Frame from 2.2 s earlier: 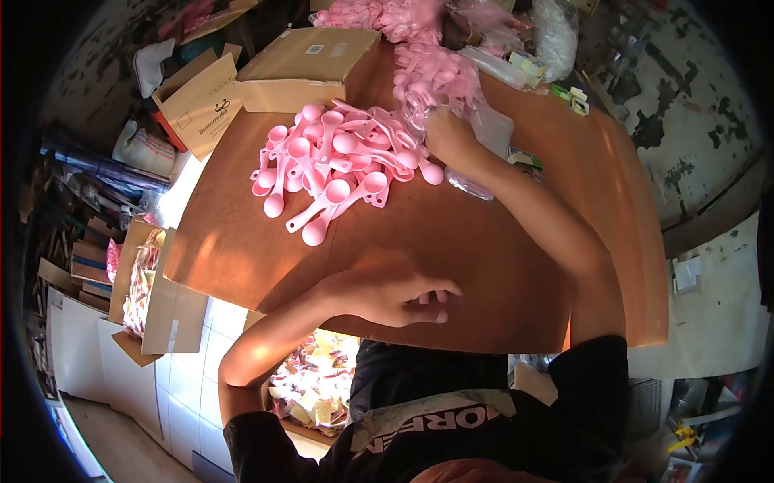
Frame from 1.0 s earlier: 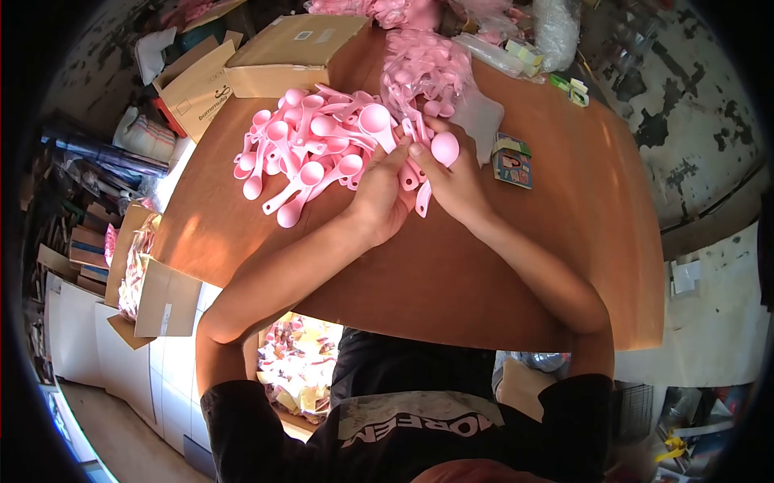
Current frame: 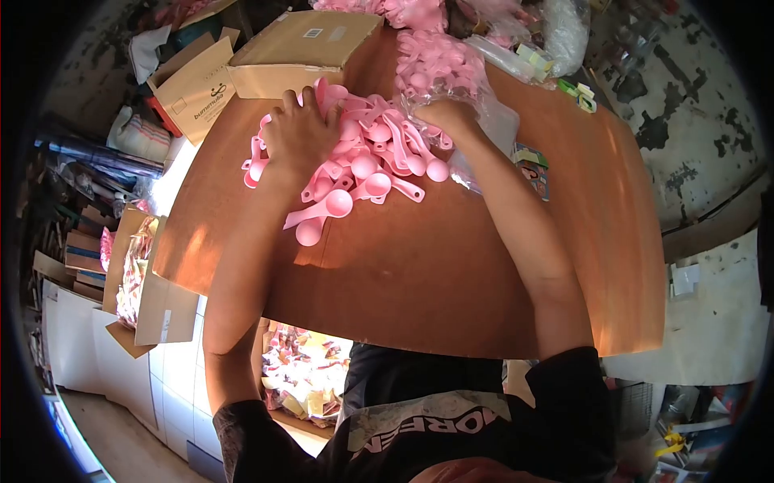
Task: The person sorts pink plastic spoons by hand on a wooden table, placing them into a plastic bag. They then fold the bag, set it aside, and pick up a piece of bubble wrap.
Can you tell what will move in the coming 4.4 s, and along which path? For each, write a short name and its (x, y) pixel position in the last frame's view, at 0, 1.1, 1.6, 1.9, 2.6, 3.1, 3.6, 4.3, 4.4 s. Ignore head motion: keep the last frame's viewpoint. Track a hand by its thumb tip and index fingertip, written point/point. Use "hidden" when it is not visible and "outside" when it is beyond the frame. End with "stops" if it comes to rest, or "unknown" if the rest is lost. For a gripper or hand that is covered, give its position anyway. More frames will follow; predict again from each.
bunch of pink spoons: hidden (482, 165) (499, 198) (498, 217) (335, 87) (313, 109) hidden hidden hidden
left hand: (339, 106)/(305, 97) (445, 135)/(454, 104) (485, 140)/(514, 163) (403, 106)/(420, 115) (303, 106)/(298, 113) (303, 123)/(280, 107) (309, 142)/(291, 115) (307, 118)/(264, 89) (310, 111)/(263, 80)
right hand: (418, 113)/(427, 108) (486, 140)/(490, 139) (501, 193)/(498, 184) (494, 187)/(483, 171) (362, 81)/(369, 80) (398, 118)/(401, 115) (424, 115)/(433, 111) (442, 113)/(445, 103) (446, 118)/(441, 103)

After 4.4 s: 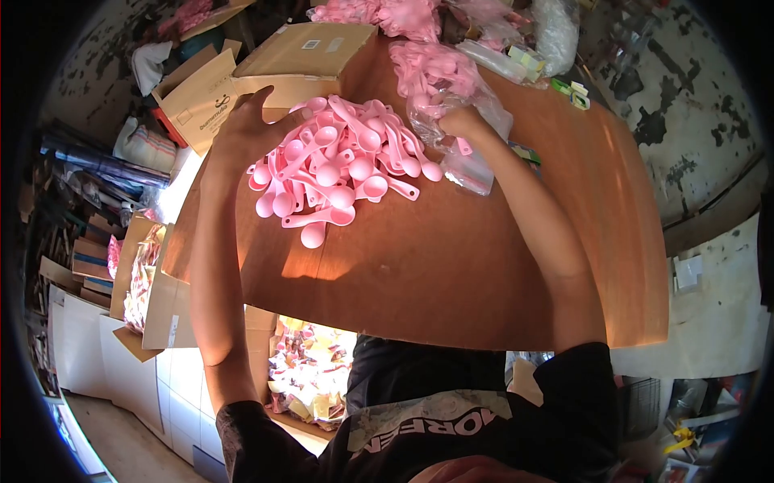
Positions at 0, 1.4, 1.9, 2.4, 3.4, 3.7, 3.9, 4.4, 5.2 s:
bunch of pink spoons: (461, 141) (422, 185) (380, 195) (342, 183) (269, 117) (294, 111) (303, 114) hidden hidden
bunch of pink spoons: hidden hidden hidden hidden (374, 110) (353, 104) hidden hidden hidden
left hand: (308, 116)/(265, 90) (388, 177)/(406, 186) (404, 206)/(414, 197) (349, 190)/(360, 191) (262, 135)/(258, 120) (281, 126)/(272, 127) (278, 128)/(268, 131) (345, 229)/(335, 192) (356, 262)/(341, 224)
right hand: (439, 121)/(434, 107) (426, 187)/(433, 168) (398, 159)/(377, 157) (444, 116)/(447, 111) (381, 121)/(396, 118) (354, 111)/(370, 109) (394, 145)/(405, 142) (413, 91)/(421, 76) (417, 100)/(437, 80)

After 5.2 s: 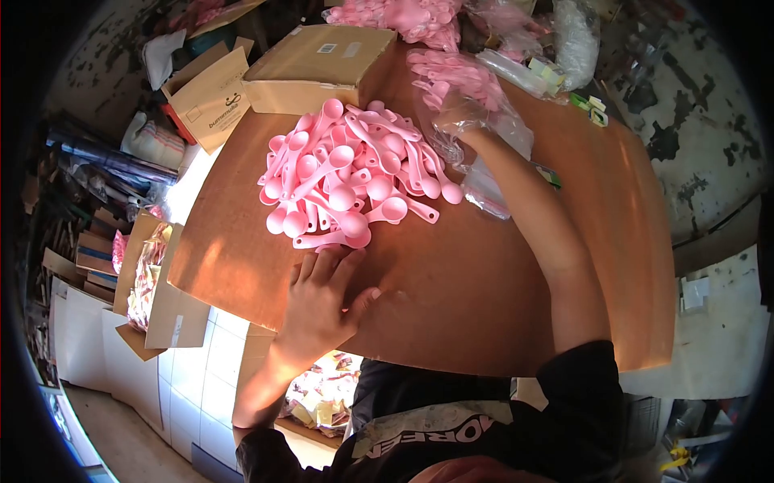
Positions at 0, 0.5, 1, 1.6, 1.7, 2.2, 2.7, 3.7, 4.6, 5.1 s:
bunch of pink spoons: hidden (499, 149) (495, 189) (475, 192) (473, 193) (439, 207) (425, 216) stops
bunch of pink spoons: hidden hidden hidden hidden hidden hidden hidden hidden (518, 184) (526, 208)
left hand: (373, 292)/(359, 251) (455, 305)/(447, 256) (494, 210)/(504, 213) (477, 203)/(469, 187) (473, 197)/(478, 192) (430, 188)/(444, 189) (398, 216)/(367, 170) (389, 304)/(374, 246) (470, 303)/(463, 247) (536, 208)/(545, 207)
right hand: (437, 113)/(458, 93) (481, 127)/(482, 129) (497, 189)/(488, 184) (479, 193)/(475, 186) (476, 194)/(471, 188) (441, 174)/(450, 193) (442, 164)/(449, 159) (454, 96)/(462, 79) (537, 212)/(527, 185) (544, 244)/(544, 221)

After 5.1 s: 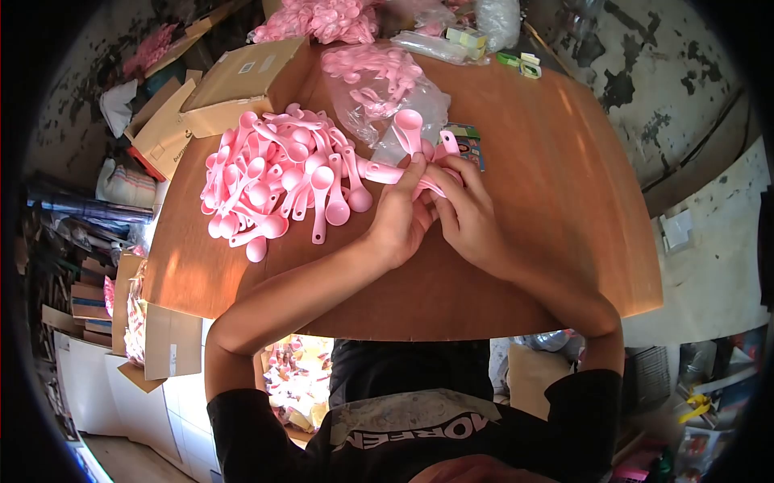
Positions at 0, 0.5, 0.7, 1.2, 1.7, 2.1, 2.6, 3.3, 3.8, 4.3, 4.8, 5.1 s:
clear plastic bag of pink spoons: (377, 89) (377, 89) (377, 89) (377, 89) (377, 89) (377, 89) (382, 83) (388, 81) (386, 82) (385, 83) (365, 81) (340, 85)
bunch of pink spoons: (411, 159) (408, 161) (398, 160) (313, 158) (226, 168) (215, 160) (209, 187) (233, 189) (229, 192) (232, 191) (202, 175) (221, 148)
bunch of pink spoons: hidden hidden hidden hidden hidden hidden hidden hidden hidden hidden (390, 122) (301, 139)
left hand: (418, 156)/(438, 155) (395, 157)/(409, 150) (383, 157)/(398, 149) (295, 164)/(310, 151) (231, 176)/(234, 167) (225, 166)/(227, 170) (228, 186)/(241, 177) (252, 195)/(263, 181) (253, 197)/(264, 183) (255, 198)/(265, 181) (215, 195)/(223, 175) (237, 169)/(234, 147)
right hand: (444, 192)/(430, 166) (450, 181)/(450, 159) (451, 171)/(449, 152) (411, 126)/(408, 111) (317, 130)/(314, 117) (301, 152)/(283, 138) (394, 104)/(387, 98) (360, 83)/(377, 64) (348, 100)/(370, 83) (359, 103)/(377, 84) (378, 125)/(383, 108) (310, 159)/(301, 132)

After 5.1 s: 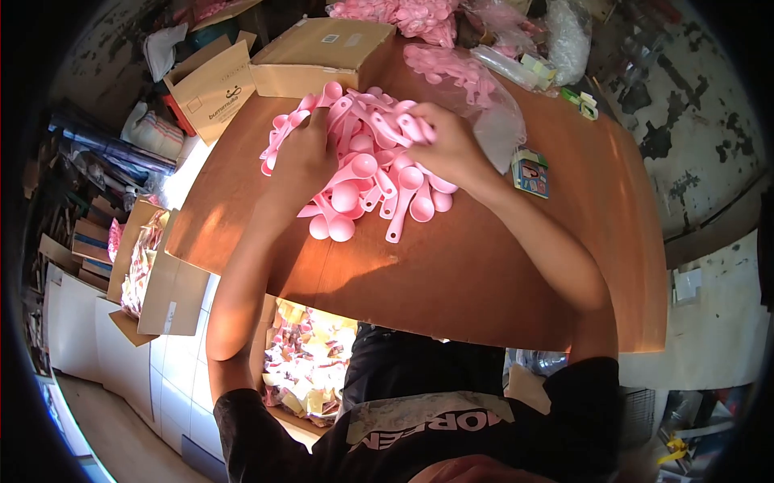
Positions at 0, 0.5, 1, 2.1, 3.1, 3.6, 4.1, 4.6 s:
bunch of pink spoons: hidden hidden hidden (487, 148) (507, 197) (478, 167) (368, 110) (334, 101)
left hand: (329, 136)/(327, 112) (343, 251)/(335, 221) (345, 250)/(331, 218) (425, 229)/(420, 199) (498, 179)/(500, 175) (462, 127)/(474, 133) (315, 90)/(315, 91) (324, 112)/(297, 90)
right hand: (415, 148)/(409, 118) (477, 129)/(479, 114) (443, 74)/(459, 55) (487, 140)/(484, 124) (521, 201)/(520, 182) (497, 195)/(498, 164) (419, 109)/(415, 99) (346, 73)/(362, 83)

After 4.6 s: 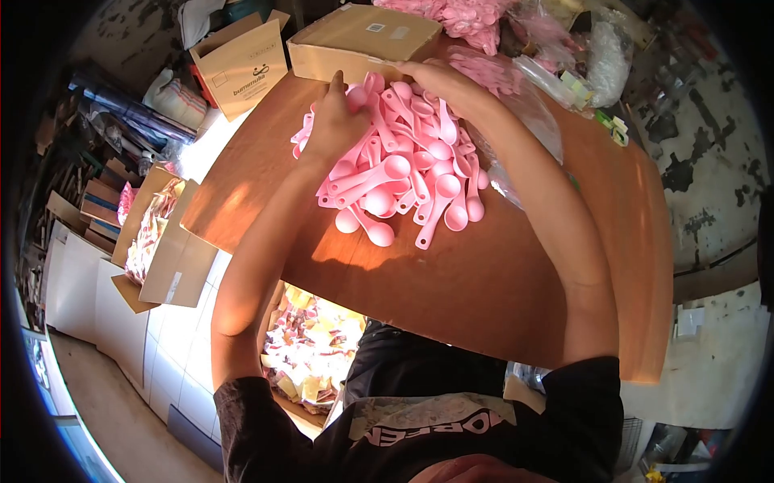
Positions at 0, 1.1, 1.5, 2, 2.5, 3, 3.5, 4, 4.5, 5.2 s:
clear plastic bag of pink spoons: (503, 92) (504, 103) (515, 109) (515, 113) (536, 142) (539, 136) (539, 136) (539, 136) (539, 136) (521, 139)
pink plastic spoon: hidden (417, 249) (417, 249) (416, 250) (419, 236) (503, 191) (476, 139) (374, 95) hidden hidden
bunch of pink spoons: hidden hidden hidden hidden (561, 183) (615, 223) (523, 162) (449, 112) (458, 134) hidden
left hand: (367, 103)/(341, 76) (417, 266)/(422, 225) (415, 270)/(424, 229) (418, 269)/(423, 228) (423, 246)/(424, 211) (522, 216)/(515, 186) (510, 173)/(493, 143) (388, 120)/(375, 81) (512, 236)/(529, 216) (656, 396)/(660, 478)
right hand: (397, 67)/(410, 79) (462, 92)/(483, 65) (480, 102)/(488, 80) (515, 127)/(512, 111) (570, 198)/(559, 186) (627, 233)/(603, 223) (537, 159)/(520, 160) (448, 98)/(447, 100) (477, 155)/(485, 124) (519, 135)/(522, 111)

